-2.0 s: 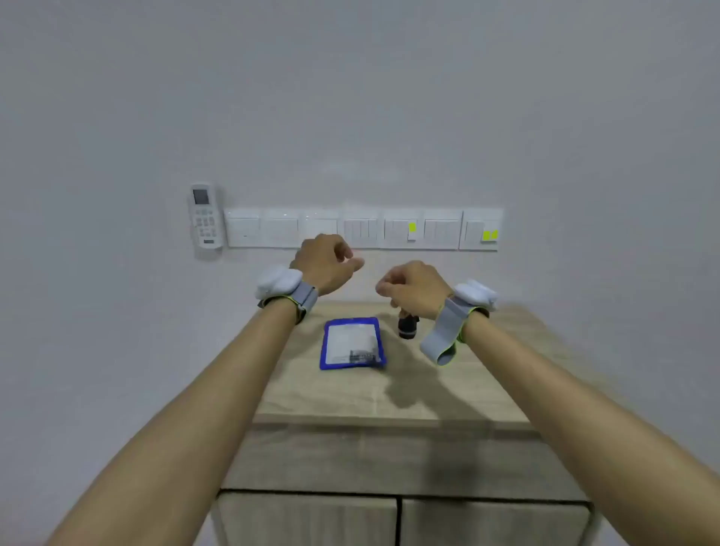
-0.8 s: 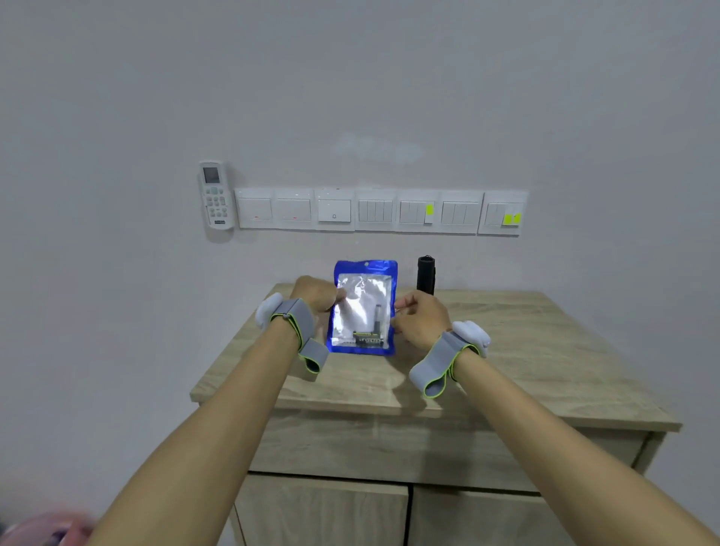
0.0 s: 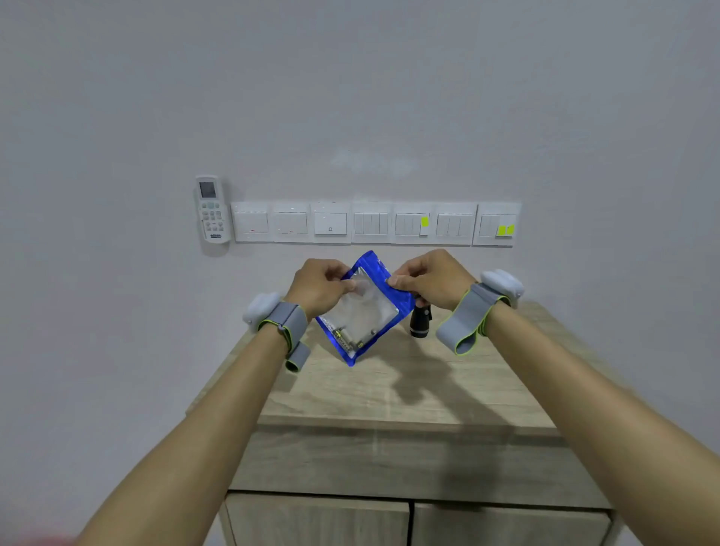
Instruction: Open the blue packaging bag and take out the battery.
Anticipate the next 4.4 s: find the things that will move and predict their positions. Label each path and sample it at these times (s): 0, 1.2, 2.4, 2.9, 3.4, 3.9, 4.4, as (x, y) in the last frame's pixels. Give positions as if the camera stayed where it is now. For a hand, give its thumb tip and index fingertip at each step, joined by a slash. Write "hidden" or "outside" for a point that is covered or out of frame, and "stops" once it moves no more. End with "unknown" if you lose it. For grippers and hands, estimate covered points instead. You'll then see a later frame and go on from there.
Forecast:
blue packaging bag: (363, 308) (382, 303) (385, 298) (388, 291) (374, 278) (375, 275) (374, 271)
left hand: (358, 282)/(356, 281) (372, 272)/(376, 281) (376, 267)/(375, 275) (374, 264)/(374, 274) (361, 253)/(360, 258) (359, 255)/(358, 261) (365, 248)/(361, 254)
right hand: (389, 279)/(389, 285) (388, 290)/(386, 302) (391, 288)/(394, 301) (398, 293)/(402, 293) (388, 274)/(393, 276) (397, 272)/(376, 275) (386, 270)/(363, 266)

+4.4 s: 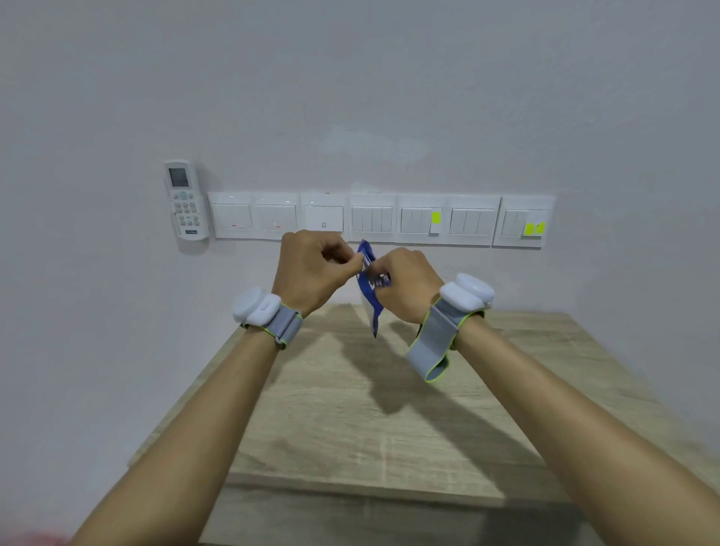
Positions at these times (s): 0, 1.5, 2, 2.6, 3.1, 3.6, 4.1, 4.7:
blue packaging bag: (369, 287) (349, 253) (346, 259) (339, 276) (334, 279) (337, 282) (333, 285) (334, 277)
black flashlight: (427, 344) (427, 344) (427, 344) (427, 344) (427, 344) (427, 319) (415, 300) (418, 286)
black flashlight end cap with strap: (433, 283) (433, 283) (433, 283) (433, 283) (433, 283) (429, 283) (417, 268) (418, 268)
black and yellow AAA battery: hidden hidden (379, 298) (376, 305) (374, 326) (372, 347) stops
left hand: (360, 254)/(355, 261) (337, 289)/(386, 234) (336, 296)/(374, 232) (333, 305)/(358, 241) (328, 309)/(352, 245) (332, 312)/(354, 251) (333, 314)/(352, 251) (336, 307)/(353, 242)
right hand: (386, 282)/(359, 274) (370, 290)/(356, 285) (378, 293)/(367, 290) (384, 303)/(372, 292) (383, 345)/(378, 345) (420, 318)/(427, 283) (402, 298)/(419, 274) (376, 345)/(385, 342)

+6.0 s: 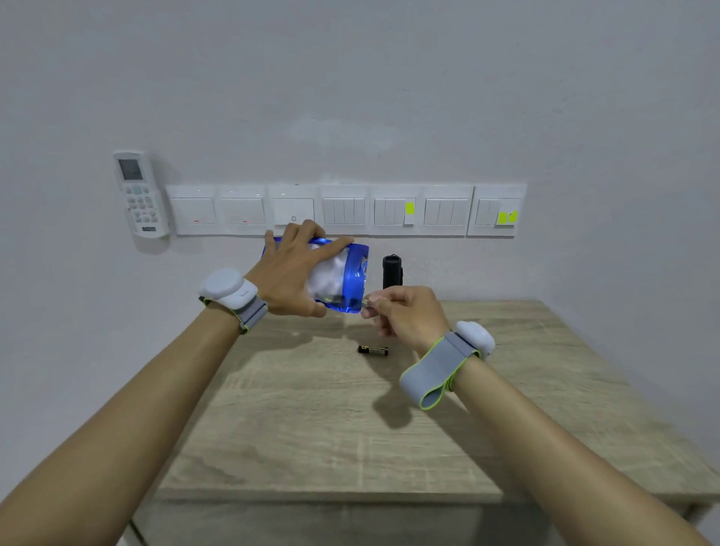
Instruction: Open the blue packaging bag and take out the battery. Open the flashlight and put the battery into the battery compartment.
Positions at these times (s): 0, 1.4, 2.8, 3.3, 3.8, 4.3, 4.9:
blue packaging bag: (326, 274) (322, 235) (325, 281) (319, 244) (285, 256) (280, 337) (294, 325)
black flashlight: (393, 276) (393, 276) (393, 276) (393, 276) (393, 276) (387, 292) (382, 271)
black flashlight end cap with strap: (393, 261) (393, 261) (393, 261) (393, 260) (394, 259) (394, 257) (388, 232)
black and yellow AAA battery: (368, 303) hidden (406, 352) stops
left hand: (324, 310)/(346, 237) (318, 271)/(380, 221) (337, 310)/(346, 236) (339, 236)/(330, 234) (288, 245)/(285, 258) (276, 302)/(255, 297) (312, 286)/(298, 268)
right hand: (373, 300)/(365, 304) (369, 288)/(349, 292) (390, 276)/(390, 286) (363, 255)/(366, 249) (359, 231)/(358, 237) (387, 262)/(391, 257) (378, 231)/(384, 228)

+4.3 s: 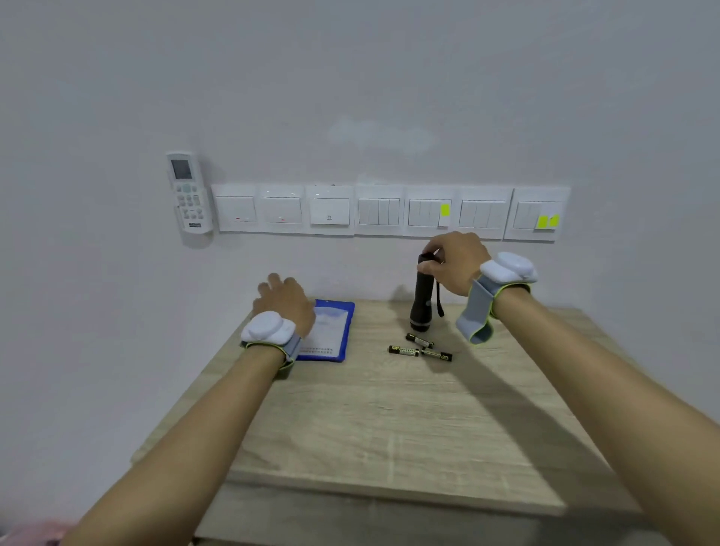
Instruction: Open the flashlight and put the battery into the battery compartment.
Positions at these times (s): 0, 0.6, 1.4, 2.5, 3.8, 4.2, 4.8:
black flashlight: (423, 293) (423, 270) (440, 234) (425, 249) (402, 258) (395, 264) (397, 238)
black flashlight end cap with strap: (428, 259) (424, 233) (448, 231) (434, 242) (423, 251) (446, 313) (451, 318)
left hand: (309, 299)/(289, 293) (345, 285)/(331, 266) (435, 249)/(424, 244) (418, 247)/(405, 278) (392, 279)/(387, 285) (388, 281)/(384, 287) (376, 232)/(410, 229)
right hand: (421, 263)/(425, 258) (414, 232)/(419, 229) (439, 206)/(456, 247) (438, 248)/(429, 232) (426, 255)/(418, 243) (447, 325)/(442, 310) (419, 279)/(408, 272)

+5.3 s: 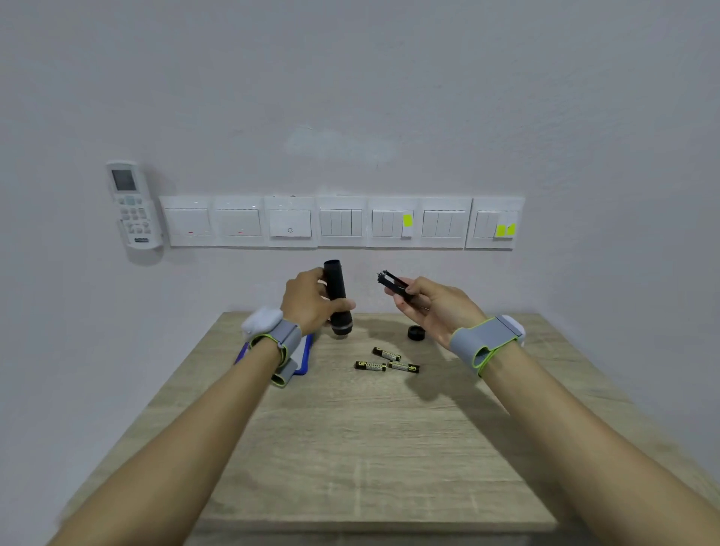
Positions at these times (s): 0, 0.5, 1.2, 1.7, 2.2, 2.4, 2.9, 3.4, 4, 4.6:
black flashlight: (336, 297) (340, 326) stops
black battery holder: (397, 287) (381, 275) (363, 271) (361, 272) (364, 269) (365, 269) (364, 271) (355, 270) stops
black and yellow AAA battery: (386, 353) (386, 353) (387, 354) (396, 316) (373, 255) (370, 260) (369, 274) (369, 259) (374, 258) (360, 270)
left hand: (358, 305)/(336, 283) (355, 264)/(347, 251) (358, 271)/(356, 267) (357, 270)/(362, 268) (359, 267)/(374, 267) (359, 269)/(375, 268) (360, 272)/(371, 269) (351, 271)/(361, 269) stops
right hand: (406, 290)/(393, 282) (390, 282)/(383, 278) (374, 343)/(375, 343) (389, 306)/(384, 304) (377, 247)/(379, 239) (370, 251)/(375, 243) (365, 260)/(371, 252) (369, 259)/(376, 246) (365, 260)/(373, 252) (357, 262)/(367, 252)

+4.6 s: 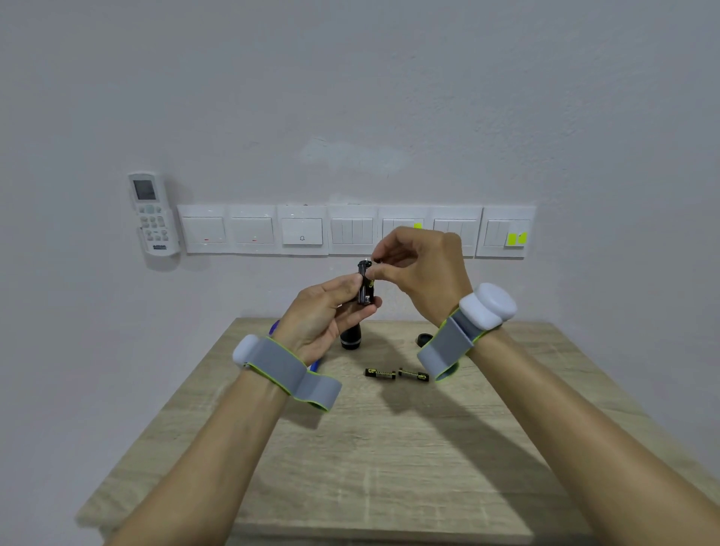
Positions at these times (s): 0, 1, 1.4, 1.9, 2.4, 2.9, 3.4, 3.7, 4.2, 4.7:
black and yellow AAA battery: (380, 374) (380, 374) (380, 374) (380, 374) (380, 374) (380, 374) (380, 374) (380, 374) (400, 318) (391, 268)
black and yellow AAA battery: (413, 375) (413, 375) (405, 359) (405, 266) (371, 275) (371, 286) (369, 290) (369, 286) (357, 283) hidden
black and yellow AAA battery: (371, 278) (361, 285) (356, 284) hidden hidden hidden hidden hidden hidden hidden
right hand: (368, 270)/(378, 260) (396, 353)/(396, 345) (414, 365)/(400, 353) (406, 263)/(409, 250) (372, 268)/(381, 262) (369, 275)/(375, 266) (399, 295)/(369, 267) (377, 368)/(369, 352) (403, 311)/(396, 306) (396, 273)/(395, 262)

